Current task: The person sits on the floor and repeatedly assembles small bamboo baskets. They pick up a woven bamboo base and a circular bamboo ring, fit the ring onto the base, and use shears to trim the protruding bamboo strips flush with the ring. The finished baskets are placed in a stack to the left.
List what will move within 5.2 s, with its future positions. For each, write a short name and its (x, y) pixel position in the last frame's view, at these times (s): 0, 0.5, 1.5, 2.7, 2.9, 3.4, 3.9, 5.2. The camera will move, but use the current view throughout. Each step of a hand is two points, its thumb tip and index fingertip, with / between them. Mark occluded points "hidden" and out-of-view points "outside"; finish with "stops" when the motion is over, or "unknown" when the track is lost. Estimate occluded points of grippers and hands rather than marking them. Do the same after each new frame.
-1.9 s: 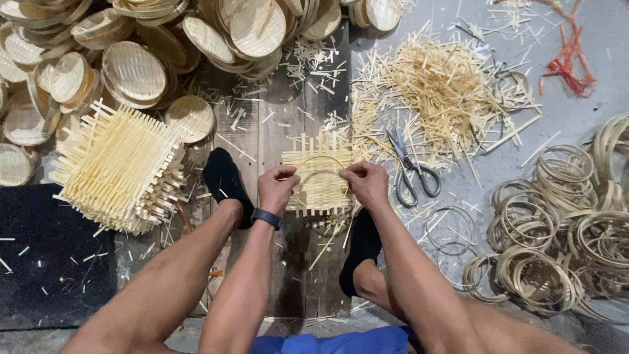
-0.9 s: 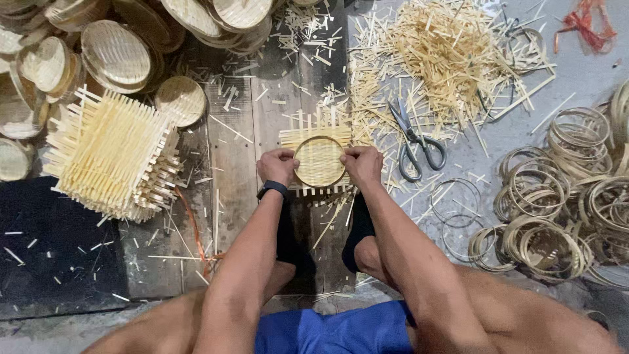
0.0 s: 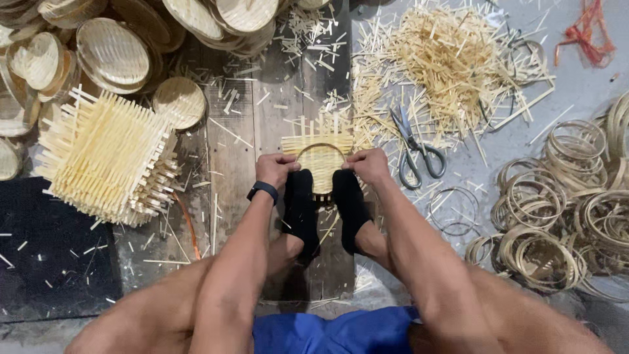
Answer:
metal shears: (414, 148) (414, 148) (414, 148) (395, 195) (374, 179) (382, 188) (375, 167) (370, 162)
woven bamboo base: (319, 162) (334, 162) (326, 163) (340, 146) (338, 145) (336, 144) (338, 147) (341, 155)
thin bamboo ring: (320, 167) (331, 164) (324, 164) (330, 157) (328, 158) (327, 157) (330, 158) (331, 162)
left hand: (298, 165)/(293, 157) (329, 145)/(328, 137) (323, 155)/(319, 137) (333, 172)/(334, 148) (335, 173)/(330, 151) (336, 170)/(328, 151) (337, 174)/(334, 152) (324, 174)/(337, 154)
right hand: (345, 166)/(350, 161) (323, 186)/(320, 199) (360, 130)/(370, 132) (386, 206)/(399, 203) (369, 187)/(381, 179) (384, 200)/(394, 191) (380, 178)/(393, 168) (382, 171)/(392, 159)

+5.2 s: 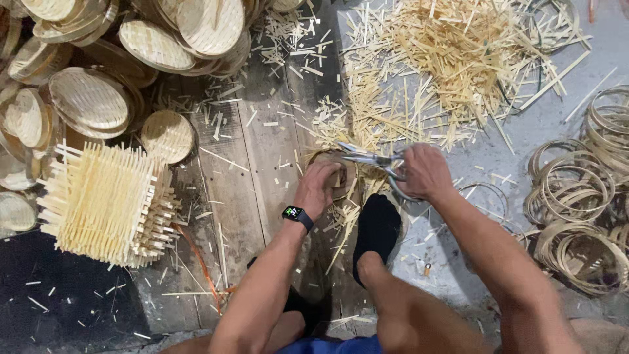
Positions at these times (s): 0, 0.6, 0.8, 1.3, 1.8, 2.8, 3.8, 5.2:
metal shears: (381, 163) (372, 162) (382, 164) (384, 170) (376, 167) (427, 149) stops
round wooden mold: (333, 173) (335, 172) (335, 175) (325, 175) (327, 175) (341, 185) (330, 185) (350, 186)
woven bamboo base: (342, 165) (341, 167) (342, 168) (332, 165) (333, 167) (339, 201) (328, 203) outside
thin bamboo ring: (331, 174) (334, 173) (332, 176) (324, 177) (327, 177) (340, 186) (329, 186) outside
left hand: (326, 187)/(337, 165) (335, 189)/(328, 164) (324, 190)/(330, 164) (336, 192)/(321, 166) (339, 184)/(331, 163) (322, 177)/(315, 173) (315, 197)/(319, 193) (116, 45)/(150, 43)
right hand: (395, 173)/(408, 158) (385, 172)/(401, 157) (404, 171)/(411, 162) (400, 178)/(411, 165) (390, 178)/(403, 163) (354, 172)/(357, 168) (352, 190)/(355, 194) (366, 184)/(356, 196)

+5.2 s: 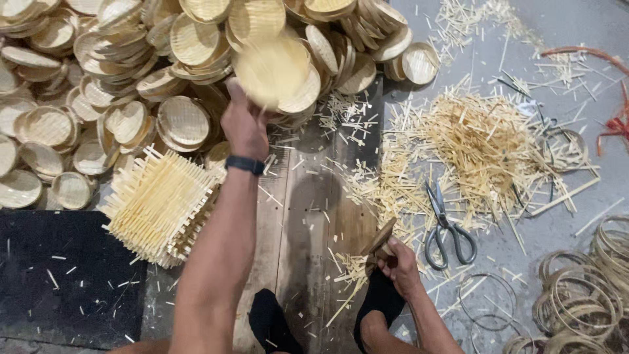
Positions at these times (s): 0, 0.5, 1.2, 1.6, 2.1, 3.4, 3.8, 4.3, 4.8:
round wooden mold: (379, 239) (350, 241) (342, 234) (342, 234) (340, 232) hidden hidden hidden hidden
woven bamboo base: hidden hidden (151, 204) (153, 203) (259, 184) (363, 228) stops
thin bamboo ring: (488, 301) (488, 301) (488, 301) (488, 301) (488, 301) (488, 301) (488, 294) (370, 285) (364, 298)
left hand: (241, 96)/(259, 99) (337, 228)/(335, 224) (202, 203)/(183, 189) (195, 195)/(189, 194) (281, 217)/(280, 208) (314, 223)/(295, 211) (315, 216)/(299, 201) (376, 218)/(379, 256) (360, 232)/(365, 265)
right hand: (392, 241)/(381, 250) (372, 234)/(359, 234) (362, 239)/(359, 251) (362, 239)/(360, 252) (381, 231)/(373, 227) (489, 280)/(498, 280) (486, 275)/(491, 264) (384, 263)/(384, 252) (360, 274)/(367, 265)

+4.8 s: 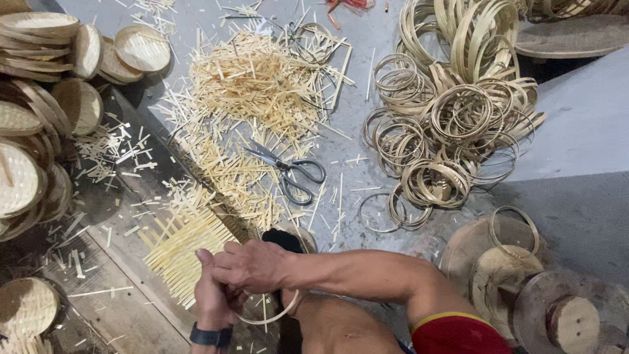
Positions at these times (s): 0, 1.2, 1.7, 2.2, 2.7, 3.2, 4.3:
woven bamboo base: (187, 253) (185, 270) (188, 264) (201, 252) (198, 248) (212, 233) (223, 225)
thin bamboo ring: (263, 290) (216, 257) (222, 257) (217, 246) (209, 242) (224, 225) (231, 213)
left hand: (196, 252)/(226, 274) (157, 262)/(160, 283) (161, 264)/(165, 279) (174, 268)/(168, 266) (177, 266)/(169, 263) (189, 253)/(182, 250) (198, 209)/(201, 204)
right hand: (229, 285)/(226, 272) (186, 236)/(215, 238) (185, 238)/(209, 237) (217, 237)/(219, 228) (216, 231)/(217, 224) (226, 224)/(229, 218) (232, 244)/(236, 252)

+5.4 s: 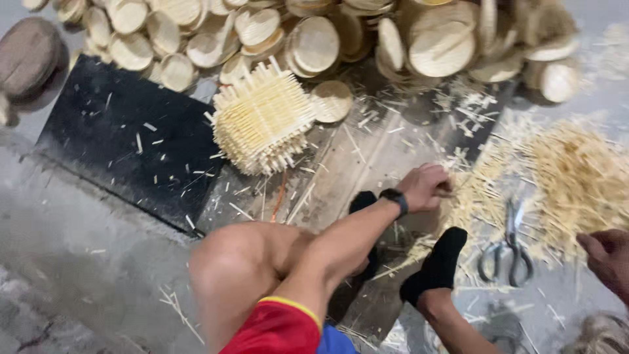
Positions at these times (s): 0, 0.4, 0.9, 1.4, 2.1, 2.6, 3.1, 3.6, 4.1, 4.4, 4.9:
metal shears: (509, 244) (509, 244) (485, 261) (475, 284) (466, 240) (456, 230) (456, 236) (455, 234) (453, 233) (449, 230) (447, 234)
round wooden mold: hidden (404, 216) (407, 215) (420, 209) (426, 209) (426, 212) (426, 214) (425, 211) (428, 213) stops
woven bamboo base: (453, 191) (419, 216) (421, 216) (432, 216) (438, 222) (435, 224) (433, 228) (434, 224) (437, 225) stops
thin bamboo ring: (438, 187) (404, 218) (407, 217) (419, 211) (425, 210) (426, 212) (425, 215) (424, 212) (428, 214) stops
left hand: (437, 199)/(443, 188) (402, 239)/(418, 233) (414, 230)/(428, 212) (413, 226)/(432, 204) (430, 228)/(439, 205) (422, 225)/(429, 201) (414, 221)/(433, 213) (419, 224)/(434, 210) (423, 227)/(441, 209) (421, 229)/(441, 216) (424, 230)/(445, 218)
right hand: (557, 242)/(573, 246) (490, 271)/(501, 269) (468, 280)/(486, 282) (454, 291)/(464, 293) (458, 257)/(480, 253) (459, 249)/(480, 246) (465, 250)/(478, 247) (470, 251)/(478, 248) (467, 249)/(485, 247) (462, 248)/(480, 243) (466, 252)/(478, 248)

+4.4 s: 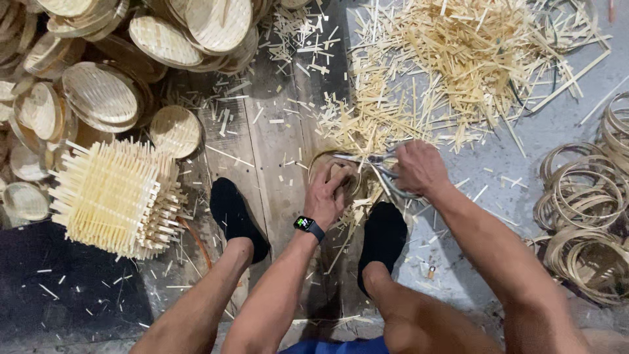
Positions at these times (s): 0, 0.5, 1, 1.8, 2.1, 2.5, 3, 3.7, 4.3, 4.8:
metal shears: (376, 161) (379, 164) (384, 163) (430, 153) stops
round wooden mold: (335, 173) (335, 174) (337, 173) (342, 183) (341, 182) (337, 170) (337, 170) (344, 184) (353, 189) (333, 192)
woven bamboo base: (350, 178) (350, 180) (351, 180) (340, 199) (339, 200) (336, 188) (336, 188) (334, 183) (278, 184) hidden
thin bamboo ring: (335, 174) (335, 175) (337, 174) (341, 184) (340, 184) (337, 171) (336, 171) (336, 183) (278, 184) hidden
left hand: (339, 188)/(345, 166) (338, 192)/(348, 169) (337, 191)/(355, 174) (325, 166)/(321, 162) (322, 164)/(319, 162) (316, 181)/(321, 183) (323, 185)/(327, 187) (326, 195)/(319, 184) (258, 147)/(259, 152) (310, 172)/(310, 172)
right hand: (392, 174)/(406, 158) (398, 174)/(408, 162) (404, 171)/(416, 162) (361, 173)/(363, 175) (364, 171)/(364, 173) (363, 179)/(360, 181) (358, 176)/(361, 179) (352, 184)/(357, 180) (367, 189)/(356, 187) (351, 184)/(334, 185)

